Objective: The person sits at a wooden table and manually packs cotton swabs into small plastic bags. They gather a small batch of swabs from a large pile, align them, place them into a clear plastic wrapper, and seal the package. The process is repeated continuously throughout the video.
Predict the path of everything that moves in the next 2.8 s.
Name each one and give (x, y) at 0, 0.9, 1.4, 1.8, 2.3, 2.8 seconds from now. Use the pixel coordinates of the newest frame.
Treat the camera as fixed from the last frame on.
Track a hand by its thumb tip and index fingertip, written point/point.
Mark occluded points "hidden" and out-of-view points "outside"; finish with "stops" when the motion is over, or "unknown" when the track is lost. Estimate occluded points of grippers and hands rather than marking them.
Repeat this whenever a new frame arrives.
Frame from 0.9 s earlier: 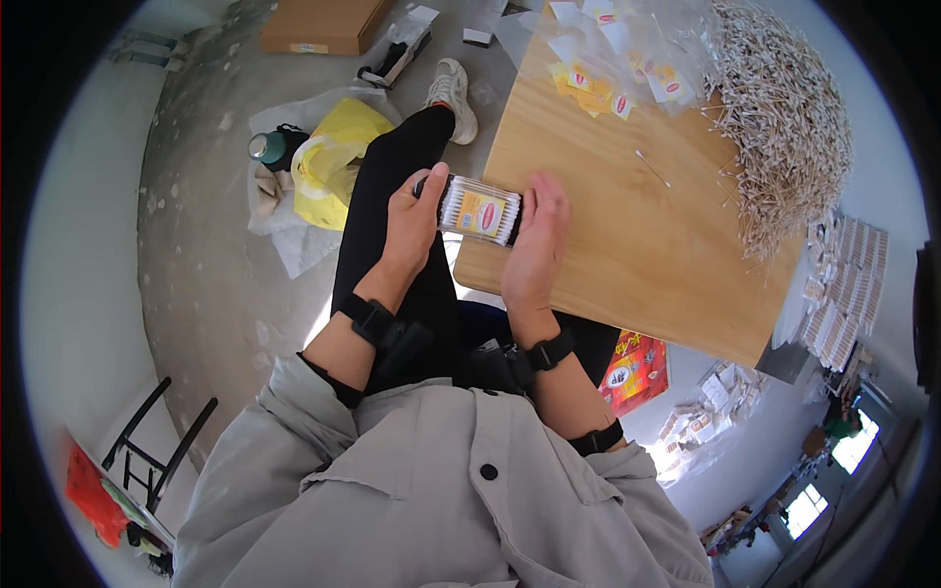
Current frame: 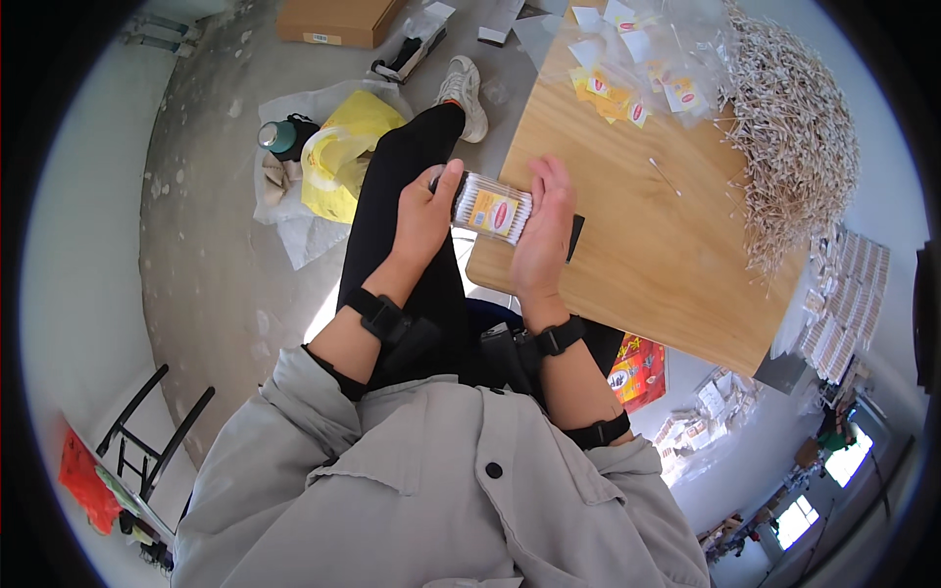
clear plastic bag of cotton swabs with yellow label: (491, 209) (492, 211) (463, 202) (461, 200) (385, 174) (431, 210)
left hand: (463, 165)/(462, 185) (476, 199)/(472, 189) (485, 207)/(482, 196) (473, 198)/(472, 192) (411, 173)/(410, 161) (453, 208)/(463, 192)
right hand: (552, 189)/(546, 158) (552, 190)/(545, 155) (508, 180)/(509, 144) (500, 180)/(508, 143) (405, 157)/(422, 110) (478, 240)/(476, 211)

